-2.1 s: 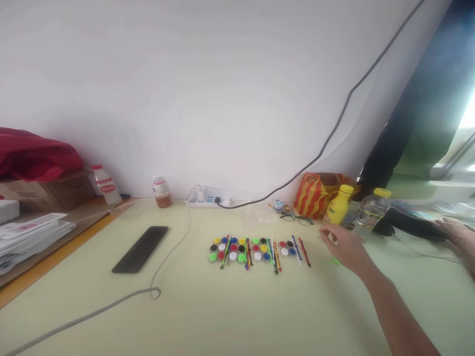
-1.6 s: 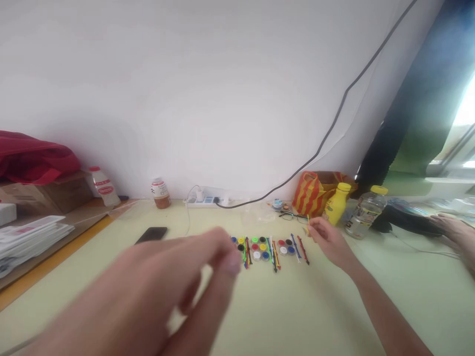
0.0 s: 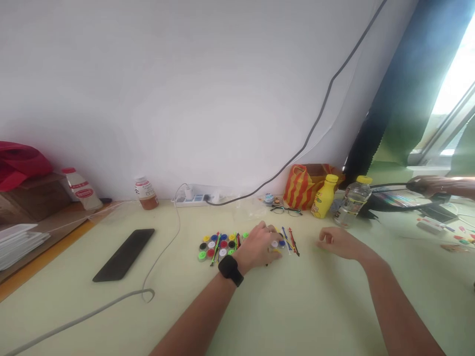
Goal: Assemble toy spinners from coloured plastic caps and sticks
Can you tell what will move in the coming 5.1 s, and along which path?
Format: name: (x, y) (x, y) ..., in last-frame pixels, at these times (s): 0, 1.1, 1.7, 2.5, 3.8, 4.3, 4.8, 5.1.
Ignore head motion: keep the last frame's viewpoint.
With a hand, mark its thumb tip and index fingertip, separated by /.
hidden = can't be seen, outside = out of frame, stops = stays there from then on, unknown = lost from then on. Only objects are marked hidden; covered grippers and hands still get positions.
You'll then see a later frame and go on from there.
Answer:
green plastic cap: hidden (286, 229) (282, 230) (284, 252) (279, 251) stops
left hand: (283, 258)/(283, 246) (290, 236)/(286, 228) (290, 236)/(289, 232) (285, 257)/(288, 257) (271, 220)/(273, 212) (270, 309)/(276, 303) (258, 309)/(263, 308) (258, 310)/(263, 308)
right hand: (319, 243)/(324, 244) (289, 235)/(281, 215) (285, 231)/(283, 227) (291, 235)/(289, 233) (291, 238)/(285, 236) (273, 249)/(266, 234) (278, 239)/(279, 227) (272, 242)/(274, 227)

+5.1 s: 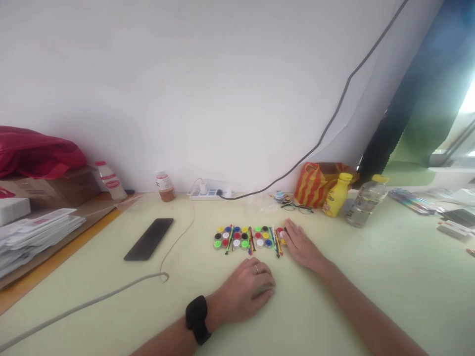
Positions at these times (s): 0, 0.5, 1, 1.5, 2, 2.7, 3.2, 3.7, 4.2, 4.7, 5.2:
left hand: (271, 292)/(276, 291) (271, 293)/(276, 291) (271, 243)/(274, 228) (269, 240)/(270, 226) (284, 305)/(290, 271) (284, 306)/(292, 276) (282, 306)/(291, 276) (281, 306)/(291, 278) (285, 353)/(291, 284) (260, 287)/(265, 287) (252, 279)/(254, 284)
right hand: (283, 234)/(284, 221) (279, 234)/(279, 221) (278, 235)/(276, 219) (276, 237)/(270, 223) (289, 229)/(283, 226) (272, 241)/(265, 235) (295, 228)/(289, 228) (298, 231)/(297, 234) (302, 233)/(299, 231) (299, 235)/(295, 237) (291, 243)/(287, 244)

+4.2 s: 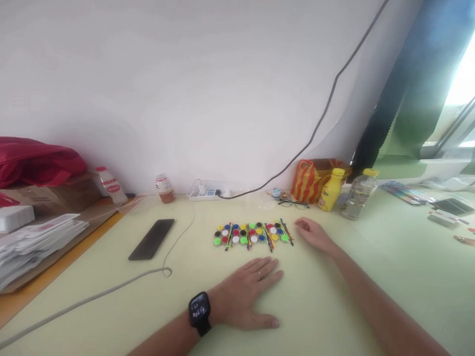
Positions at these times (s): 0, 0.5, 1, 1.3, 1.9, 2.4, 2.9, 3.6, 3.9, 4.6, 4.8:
green plastic cap: (284, 238) (284, 238) (284, 237) (284, 236) (272, 255) (259, 276) (259, 276) (259, 276) (259, 276) (258, 275) (257, 268)
left hand: (280, 337)/(286, 275) (257, 279)/(262, 279) (250, 273)/(252, 278) (251, 272)/(253, 277) (243, 252)/(246, 255) (247, 258)/(249, 262) (248, 261)/(249, 266) (248, 262)/(249, 267) (246, 256)/(248, 256) (260, 282)/(262, 274) (256, 274)/(258, 268)
right hand: (298, 229)/(295, 227) (294, 230)/(291, 232) (287, 239)/(284, 240) (288, 236)/(285, 239) (268, 258)/(268, 262) (284, 236)/(287, 242) (289, 237)/(292, 241) (291, 236)/(292, 239) (292, 226)/(293, 229) (271, 273)/(272, 267) (270, 269)/(269, 263)

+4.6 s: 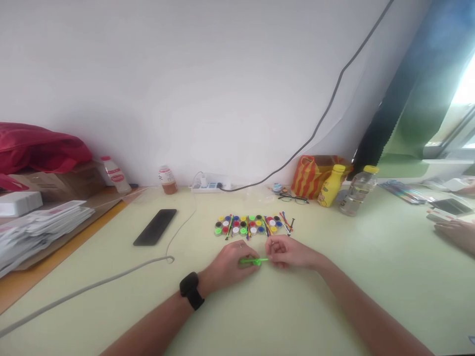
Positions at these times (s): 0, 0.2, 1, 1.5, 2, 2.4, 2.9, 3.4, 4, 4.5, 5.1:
left hand: (258, 268)/(259, 261) (254, 261)/(256, 256) (244, 248)/(248, 241) (236, 237)/(236, 243) stops
right hand: (268, 260)/(270, 255) (267, 257)/(266, 251) (270, 238)/(280, 260) (296, 220)/(298, 230) (291, 230)/(287, 224) (289, 234)/(285, 228) (292, 231)/(289, 224) (288, 235)/(284, 228) (288, 235)/(285, 229) (292, 228)/(285, 221) (290, 222)/(287, 223)

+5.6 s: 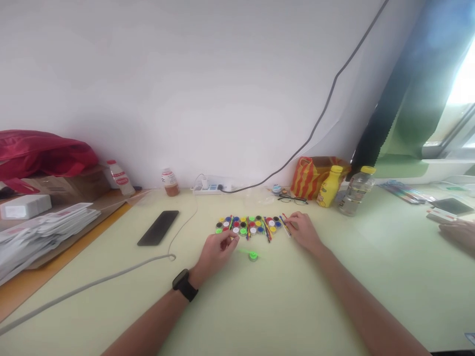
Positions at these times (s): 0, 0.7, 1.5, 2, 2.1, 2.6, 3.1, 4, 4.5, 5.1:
green plastic cap: (253, 256) (253, 256) (253, 256) (291, 228) (303, 225) hidden hidden hidden (307, 233) (307, 233)
green plastic stick: (253, 254) (253, 254) (253, 254) (291, 226) (303, 223) hidden hidden hidden (307, 231) (307, 231)
blue plastic cap: (278, 224) (278, 224) (278, 224) (278, 224) (278, 224) (279, 224) (280, 224) (283, 224) (257, 255) (248, 255)
left hand: (237, 239)/(237, 245) (237, 239)/(237, 245) (238, 239)/(238, 245) (238, 241)/(238, 247) (239, 241)/(238, 248) (240, 243)/(239, 249) (240, 245)/(240, 250) (252, 263)/(244, 274) (252, 265)/(253, 246) (252, 260)/(251, 254)
right hand: (288, 223)/(283, 224) (288, 222)/(287, 226) (259, 249)/(260, 248) (288, 233)/(292, 233) (300, 229)/(305, 230) (276, 235)/(274, 221) (279, 229)/(275, 221) (286, 224)/(284, 225) (263, 250)/(262, 251) (269, 237)/(268, 240)

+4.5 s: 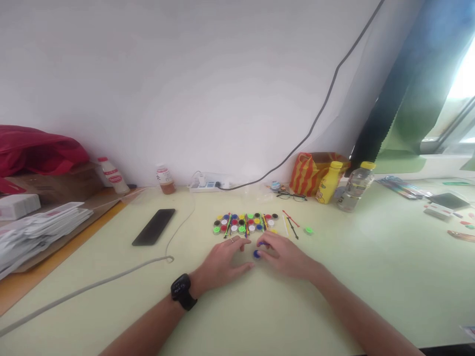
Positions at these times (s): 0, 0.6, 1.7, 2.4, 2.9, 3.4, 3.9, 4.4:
blue plastic cap: (257, 254) (247, 254) (247, 248) (247, 256) (251, 254) (249, 247) (250, 247) (241, 238)
blue plastic stick: hidden hidden hidden (251, 254) (253, 254) (251, 249) (252, 249) (241, 239)
left hand: (252, 264)/(253, 244) (251, 259)/(250, 253) (252, 254)/(252, 248) (248, 259)/(249, 257) (253, 257)/(252, 256) (250, 252)/(246, 248) (249, 249)/(248, 246) (239, 234)/(242, 235)
right hand: (263, 249)/(261, 249) (268, 236)/(268, 238) (256, 252)/(259, 255) (256, 251)/(256, 252) (261, 238)/(259, 233) (264, 237)/(275, 268) (258, 244)/(263, 260) (261, 240)/(265, 257)

